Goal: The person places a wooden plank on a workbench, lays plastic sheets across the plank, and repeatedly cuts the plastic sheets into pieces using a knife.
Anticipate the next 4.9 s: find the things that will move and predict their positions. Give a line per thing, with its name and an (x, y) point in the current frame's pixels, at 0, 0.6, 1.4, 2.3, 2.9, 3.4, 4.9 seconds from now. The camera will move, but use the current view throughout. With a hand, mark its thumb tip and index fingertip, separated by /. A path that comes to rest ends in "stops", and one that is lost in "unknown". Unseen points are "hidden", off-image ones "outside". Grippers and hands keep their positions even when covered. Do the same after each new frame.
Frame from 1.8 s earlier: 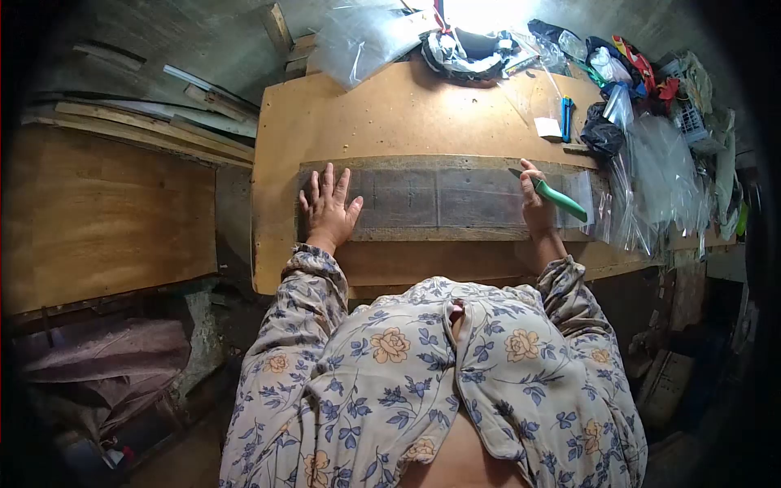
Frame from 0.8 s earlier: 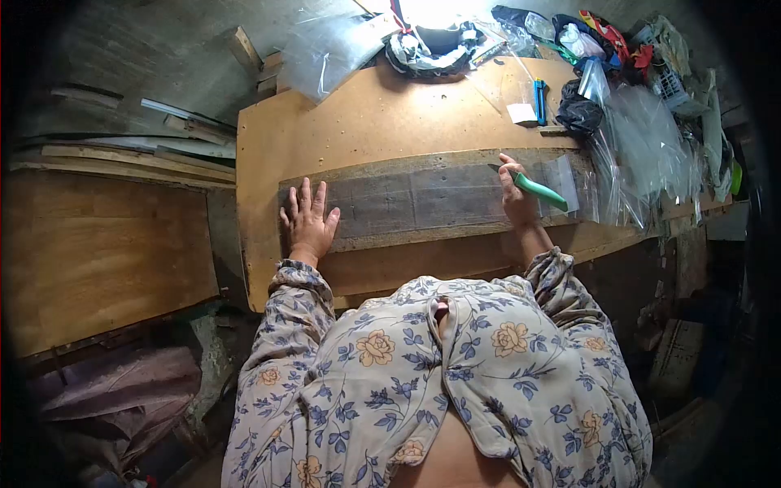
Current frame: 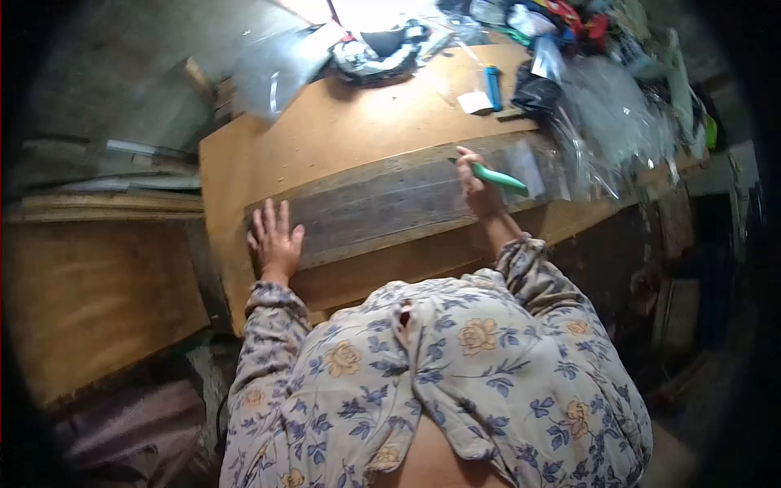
green knife: (493, 177) (550, 165) (564, 163) (521, 165) (537, 168) (551, 164) (523, 165)
long clear plastic sheet: (384, 203) (416, 191) (410, 198) (385, 206) (399, 202) (416, 194) (383, 206)
left hand: (298, 228)/(282, 202) (297, 230)/(283, 204) (261, 239)/(258, 222) unknown
right hand: (466, 163)/(463, 161) (523, 162)/(518, 163) (536, 152)/(532, 152) (491, 157)/(488, 156) (511, 155)/(507, 155) (525, 163)/(521, 164) (491, 155)/(487, 155)

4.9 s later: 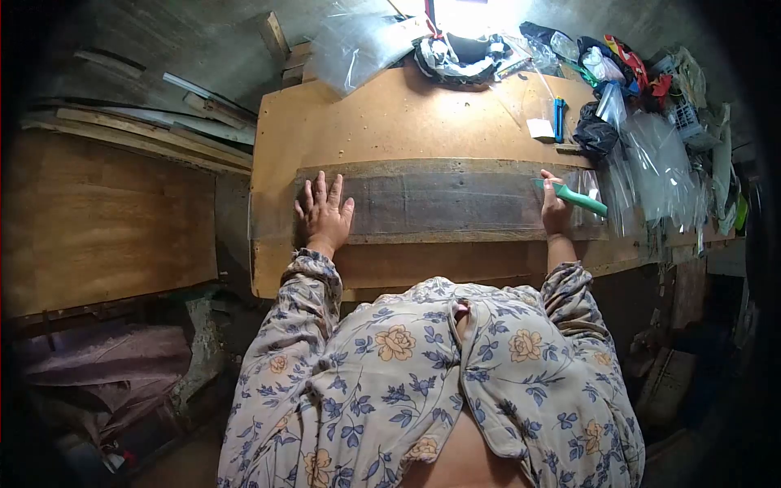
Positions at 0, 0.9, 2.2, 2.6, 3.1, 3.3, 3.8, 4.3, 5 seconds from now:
green knife: (574, 198) (571, 197) (600, 192) (575, 188) (572, 196) (573, 203) (577, 187) (572, 189) (582, 199)
left hand: (349, 201)/(338, 176) (344, 199)/(332, 173) (275, 212)/(275, 201) (276, 187)/(261, 169) (348, 209)/(341, 182) (345, 216)/(338, 188) (353, 184)/(347, 158) (358, 187)/(354, 161) (361, 181)/(358, 156)
right hand: (548, 181)/(544, 180) (547, 182)/(544, 181) (577, 179)/(572, 177) (548, 176)/(544, 175) (544, 183)/(541, 182) (546, 190)/(541, 188) (548, 172)/(545, 172) (546, 174)/(543, 172) (560, 183)/(556, 180)

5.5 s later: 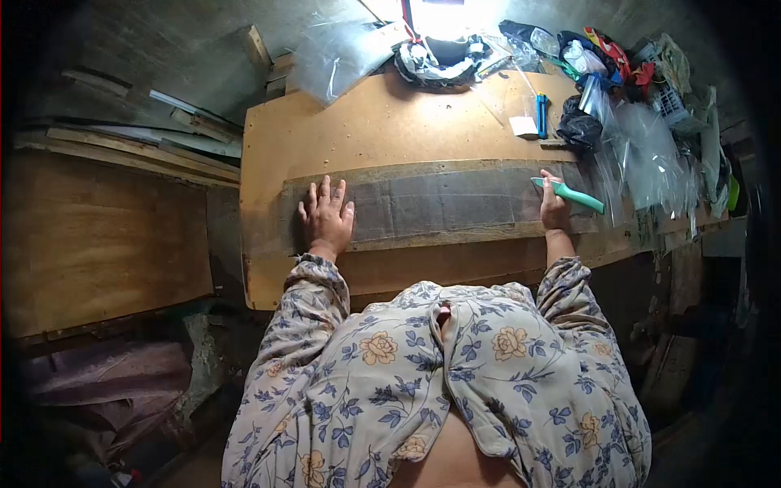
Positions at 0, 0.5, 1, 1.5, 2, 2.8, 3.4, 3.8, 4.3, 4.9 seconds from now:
green knife: (570, 194) (571, 197) (571, 198) (480, 175) (578, 189) (582, 192) (572, 185) (554, 186) (556, 192) (584, 191)
long clear plastic sheet: (433, 200) (435, 200) (436, 201) (443, 201) (449, 205) (459, 204) (412, 212) (423, 204) (426, 206) (456, 204)
right hand: (549, 179)/(542, 174) (549, 183)/(545, 180) (550, 182)/(546, 181) (455, 170)/(457, 164) (556, 174)/(550, 171) (559, 191)/(552, 188) (546, 173)/(541, 172) (527, 172)/(524, 170) (531, 176)/(525, 171) (560, 184)/(553, 181)

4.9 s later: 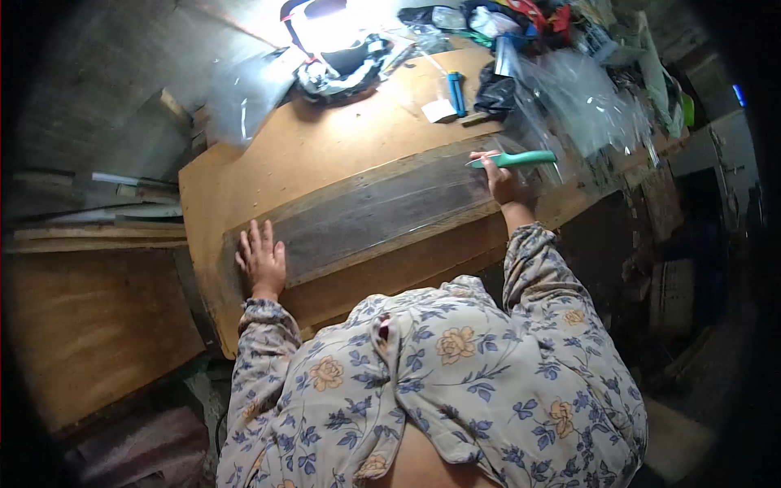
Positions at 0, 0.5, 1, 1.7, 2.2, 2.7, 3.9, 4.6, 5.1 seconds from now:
green knife: (514, 159) (514, 157) (529, 144) (493, 177) (486, 152) (502, 167) (524, 165) (523, 155) (504, 161)
long clear plastic sheet: (381, 212) (384, 210) (368, 212) (358, 226) (361, 223) (363, 214) (383, 212) (383, 211) (329, 246)
left hand: (279, 245)/(267, 222) (280, 246)/(267, 222) (229, 277)/(229, 263) (292, 250)/(282, 227) unknown
right hand: (486, 159)/(478, 159) (487, 165)/(478, 166) (502, 138)/(499, 133) (462, 170)/(460, 167) (451, 148)/(448, 148) (470, 160)/(466, 159) (495, 163)/(487, 165) (495, 149)/(489, 147) (474, 152)/(472, 151)

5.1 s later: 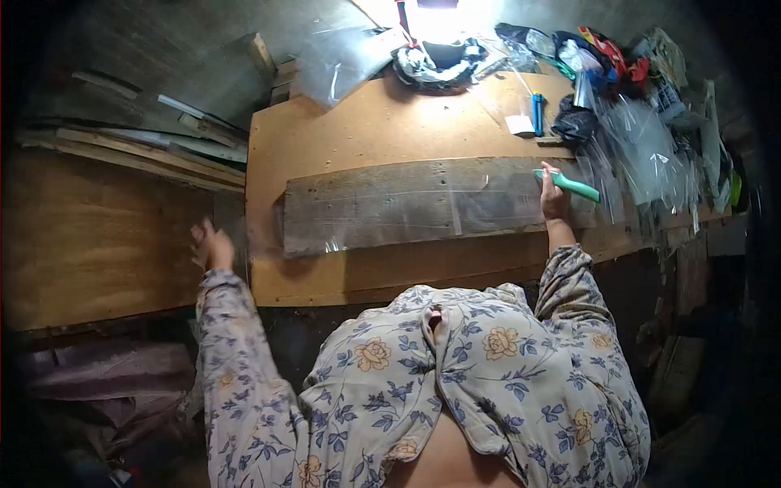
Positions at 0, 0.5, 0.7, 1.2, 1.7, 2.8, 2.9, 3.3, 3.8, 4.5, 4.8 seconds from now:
green knife: (570, 185) (567, 186) (563, 187) (556, 184) (571, 189) (591, 172) (591, 171) (584, 179) (562, 175) (578, 198) (576, 187)
long clear plastic sheet: (397, 217) (428, 211) (428, 208) (425, 203) (431, 200) (450, 205) (434, 202) (402, 217) (426, 206) stops
left hand: (222, 229)/(212, 218) (347, 209)/(341, 186) (342, 205)/(336, 182) unknown
right hand: (546, 170)/(544, 168) (543, 172)/(538, 168) (539, 172)/(535, 167) (531, 171)/(529, 169) (547, 173)/(541, 169) (568, 165)/(561, 163) (566, 164)/(560, 162) (555, 162)/(548, 157) (531, 166)/(526, 159) (556, 182)/(549, 177) (552, 172)/(545, 166)

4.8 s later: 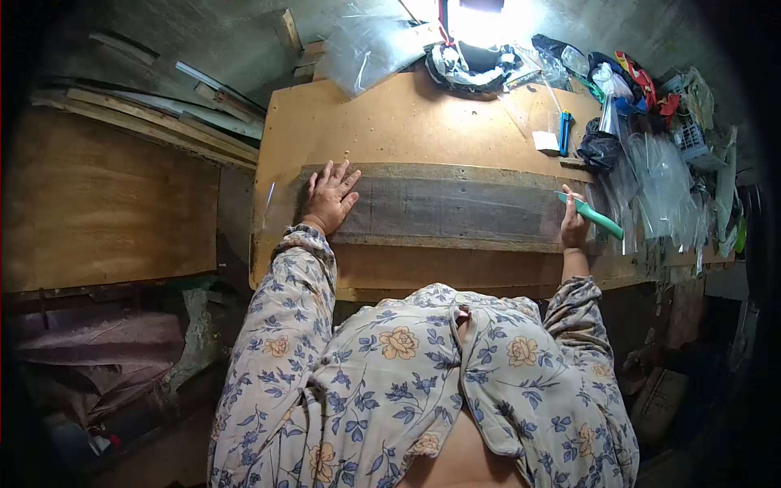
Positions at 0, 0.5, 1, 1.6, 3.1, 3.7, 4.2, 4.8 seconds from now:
green knife: (593, 215) (591, 211) (604, 213) (598, 211) (591, 211) (583, 202) stops
long clear plastic sheet: (445, 209) (446, 207) (465, 213) (471, 205) (446, 213) (444, 212) (443, 207) (449, 207)
right hand: (572, 196)/(566, 189) (569, 193)/(563, 187) (581, 204)/(572, 200) (575, 208)/(567, 205) (568, 193)/(564, 188) (559, 186)/(555, 182) stops

